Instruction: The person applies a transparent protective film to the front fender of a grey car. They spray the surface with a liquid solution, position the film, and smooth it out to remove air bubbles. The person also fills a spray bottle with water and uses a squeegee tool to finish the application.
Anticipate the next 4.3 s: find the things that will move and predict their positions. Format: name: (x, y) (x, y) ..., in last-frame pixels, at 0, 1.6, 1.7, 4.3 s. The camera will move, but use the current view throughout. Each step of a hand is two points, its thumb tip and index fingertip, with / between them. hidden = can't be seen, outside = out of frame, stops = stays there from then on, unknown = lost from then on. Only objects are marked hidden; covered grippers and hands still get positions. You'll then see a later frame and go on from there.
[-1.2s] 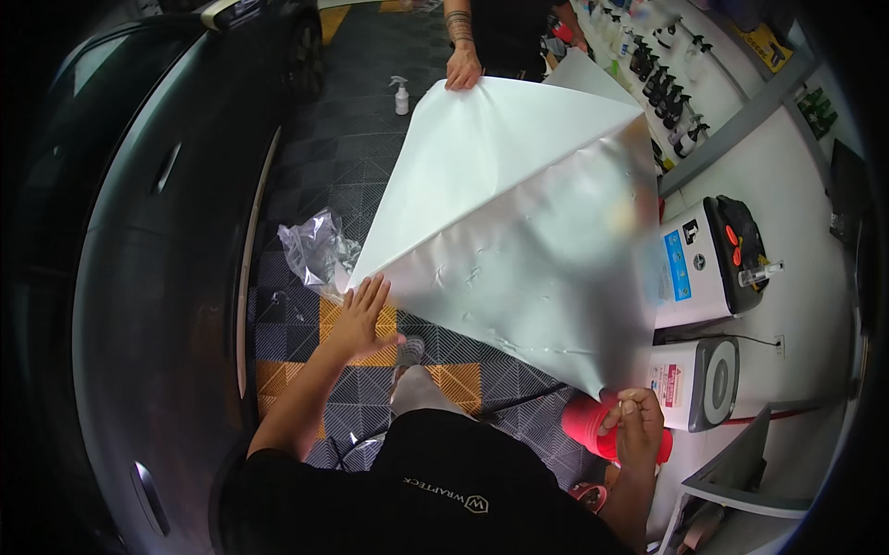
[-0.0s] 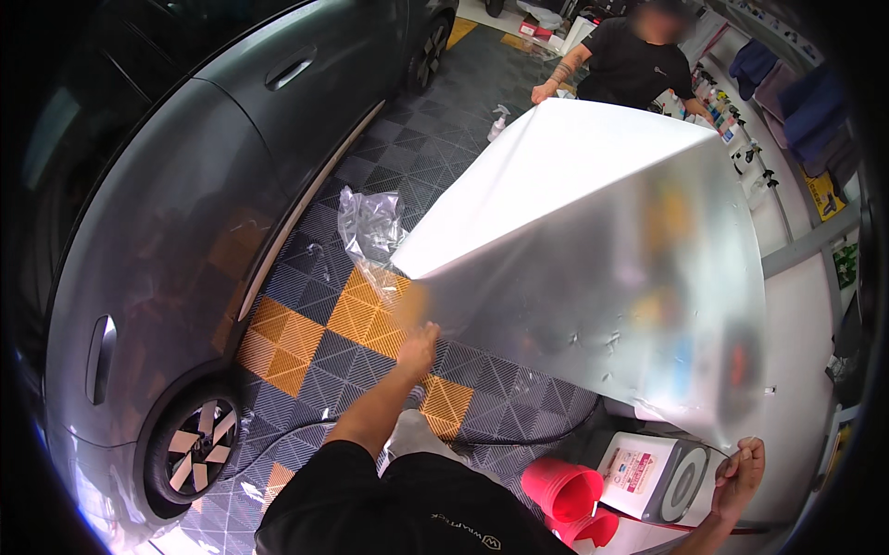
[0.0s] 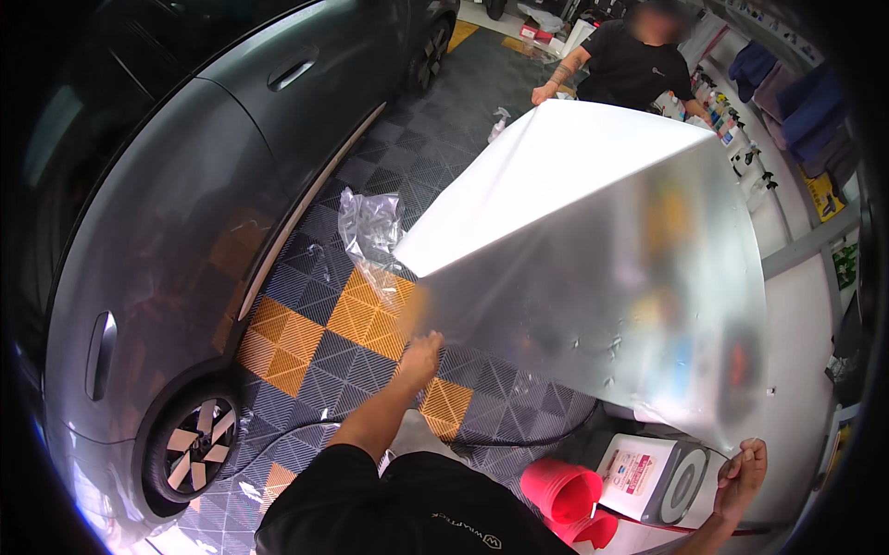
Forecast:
transparent protective film: (611, 294) (651, 423) (653, 421) (609, 505)
left hand: (435, 351)/(439, 339) (361, 494)/(359, 490) (359, 527)/(356, 522) unknown
right hand: (752, 449)/(746, 449) (734, 472)/(726, 469) (721, 463)/(710, 455) (629, 527)/(620, 522)

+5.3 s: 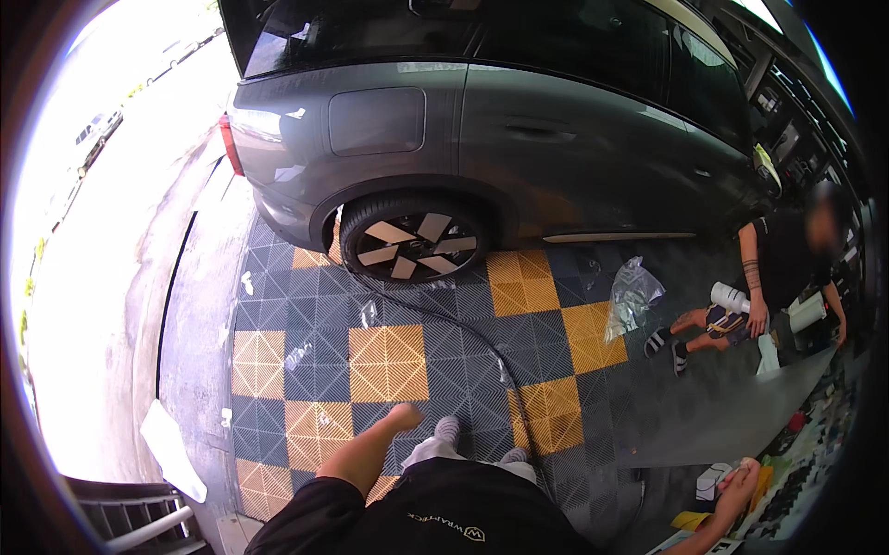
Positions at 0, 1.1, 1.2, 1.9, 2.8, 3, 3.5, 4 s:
transparent protective film: (729, 416) (752, 369) (749, 370) (794, 317) (778, 288) (766, 301) (759, 326) (755, 307)
left hand: (418, 421)/(413, 420) (452, 422)/(444, 421) (450, 423)/(441, 422) (457, 347)/(452, 349) (659, 306)/(673, 285) (680, 303)/(697, 284) (677, 284)/(679, 282) (688, 247)/(687, 248)
right hand: (747, 464)/(742, 462) (741, 393)/(735, 386) (741, 394)/(735, 387) (743, 342)/(743, 338) (705, 299)/(708, 297) (693, 286)/(695, 285) (702, 285)/(700, 277) (749, 267)/(747, 261)

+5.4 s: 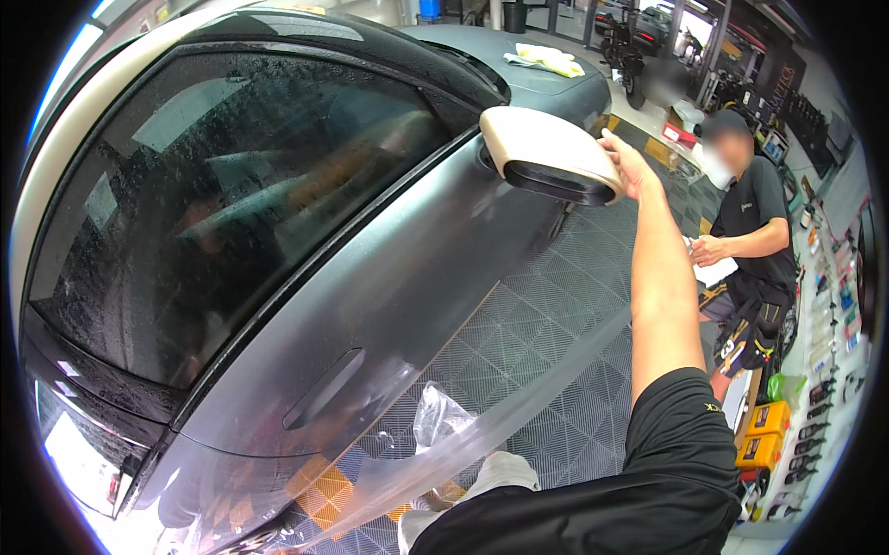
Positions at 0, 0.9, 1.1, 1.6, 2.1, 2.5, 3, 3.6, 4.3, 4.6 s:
transparent protective film: (500, 416) (491, 407) (473, 417) (461, 416) (357, 431) (383, 347) (336, 364) (377, 332) (375, 292) (369, 303)
cream side mirror: (550, 155) (507, 149) (478, 117) stops
left hand: (286, 553)/(285, 547) (310, 521)/(311, 517) (319, 529)/(322, 524) (272, 512)/(278, 510) (200, 474)/(205, 471) (195, 470)/(198, 465) (188, 464)/(192, 458) (181, 450)/(185, 447) (169, 456)/(176, 457) (165, 448)/(176, 455)
right hand: (602, 131)/(590, 148) (545, 142)/(525, 156) (490, 112)/(486, 154) (458, 107)/(459, 127) (452, 403)/(448, 363) (387, 289)/(418, 247) (394, 251)/(419, 217) (383, 279)/(409, 246) (543, 117)/(533, 95) (556, 141)/(558, 125)

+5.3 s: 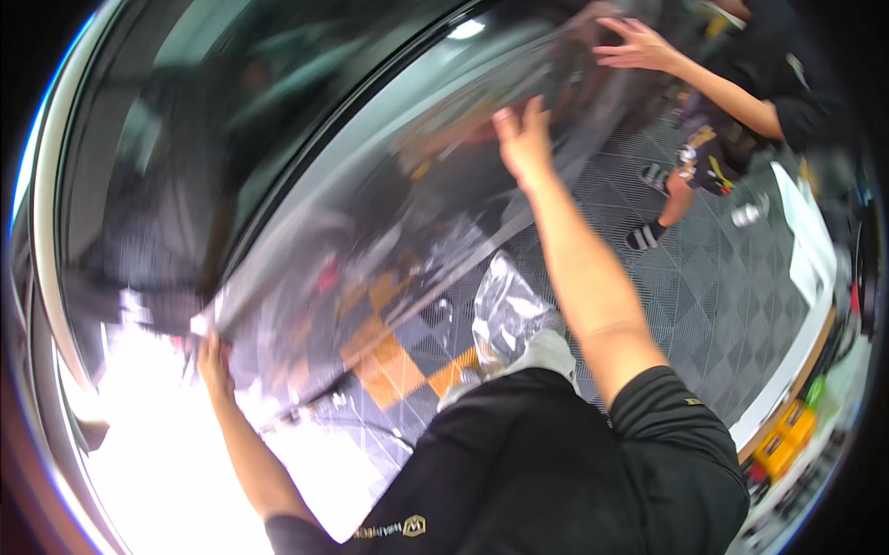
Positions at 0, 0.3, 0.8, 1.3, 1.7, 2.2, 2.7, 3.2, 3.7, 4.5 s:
transparent protective film: (403, 208) (344, 281) (337, 280) (353, 252) (400, 218) (435, 180) (452, 178) (412, 128) (445, 145) (425, 176)
left hand: (212, 333)/(217, 334) (218, 334)/(222, 331) (221, 326)/(225, 321) (237, 337)/(223, 338) (306, 269)/(265, 242) (271, 272)/(227, 241) (277, 281)/(220, 250) (282, 297)/(232, 261) (304, 288)/(254, 258) (299, 297)/(249, 261)
right hand: (499, 113)/(539, 99) (450, 125)/(491, 92) (436, 102)/(481, 71) (414, 116)/(451, 79) (425, 126)/(446, 92) (480, 255)/(488, 253) (497, 207)/(491, 208) (519, 222)/(519, 224) (536, 196)/(543, 184) (610, 166)/(620, 147)

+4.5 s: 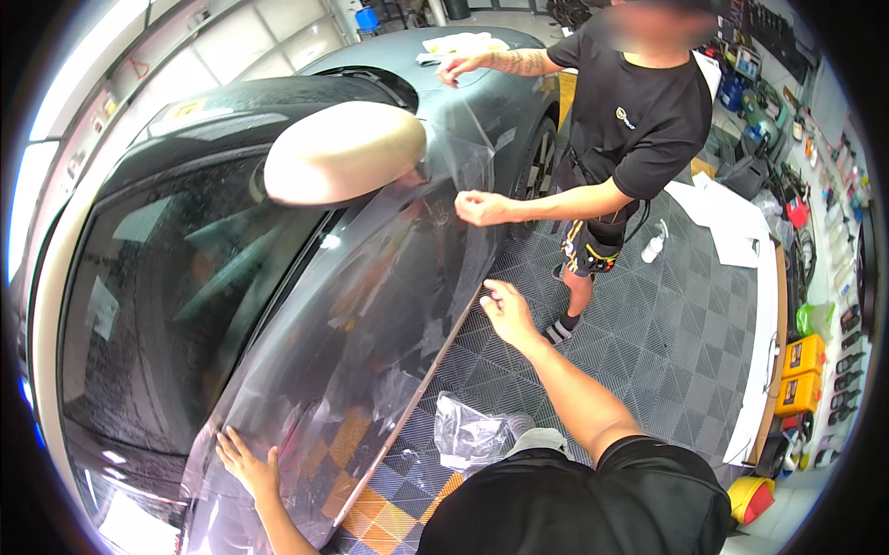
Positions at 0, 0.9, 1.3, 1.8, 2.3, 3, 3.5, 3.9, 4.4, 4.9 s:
transparent protective film: (347, 347) (348, 352) (351, 348) (355, 344) (357, 327) (359, 345) (350, 352) (350, 349) (348, 367) (346, 375)
clear plastic liner sheet: hidden (477, 189) (488, 194) (486, 202) (462, 199) (434, 269) (392, 316) (369, 344) (359, 347) (348, 372)
right hand: (482, 299)/(487, 278) (491, 236)/(493, 228) (504, 235)/(505, 229) (493, 256)/(494, 246) (501, 249)/(502, 244) (470, 368)/(473, 364) (450, 422)/(453, 419) (443, 457)/(446, 454) (450, 453)/(452, 451) (414, 498)/(416, 494)

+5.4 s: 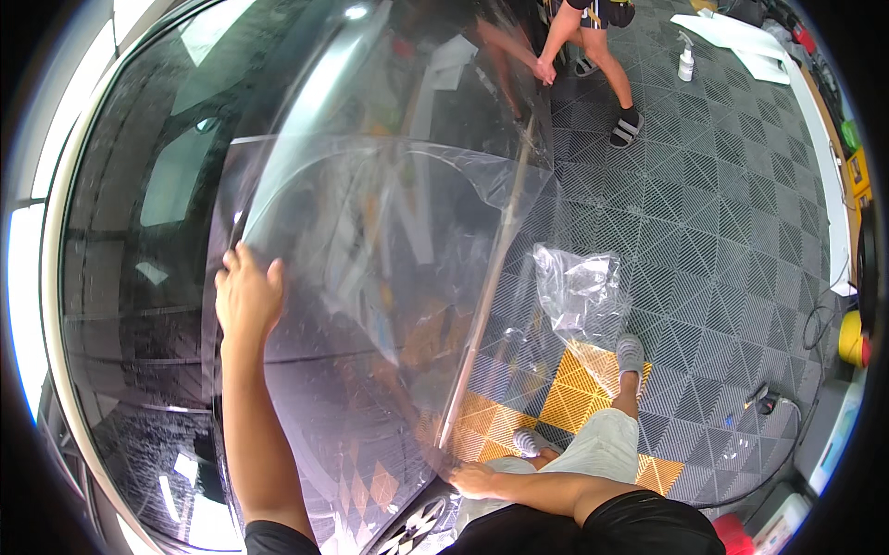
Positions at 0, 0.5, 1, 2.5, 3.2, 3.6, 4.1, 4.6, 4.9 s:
transparent protective film: (382, 180) (352, 290) (326, 360) (353, 247) (368, 278) (372, 228) (349, 241) (402, 151) (414, 150)
clear plastic liner sheet: (396, 298) (391, 367) (398, 420) (490, 470) hidden hidden hidden hidden hidden
left hand: (273, 266)/(236, 246) (270, 314)/(233, 285) (337, 453)/(299, 431) outside (374, 554)/(349, 545) (262, 393)/(253, 391) (228, 372)/(228, 377) (280, 361)/(240, 353) (285, 342)/(234, 350)
right hand: (458, 485)/(457, 480) (402, 547)/(395, 541) outside (299, 247)/(307, 198) (290, 298)/(299, 257) (289, 312)/(291, 268) (297, 295)/(285, 256) (301, 320)/(279, 292) (397, 182)/(388, 167)

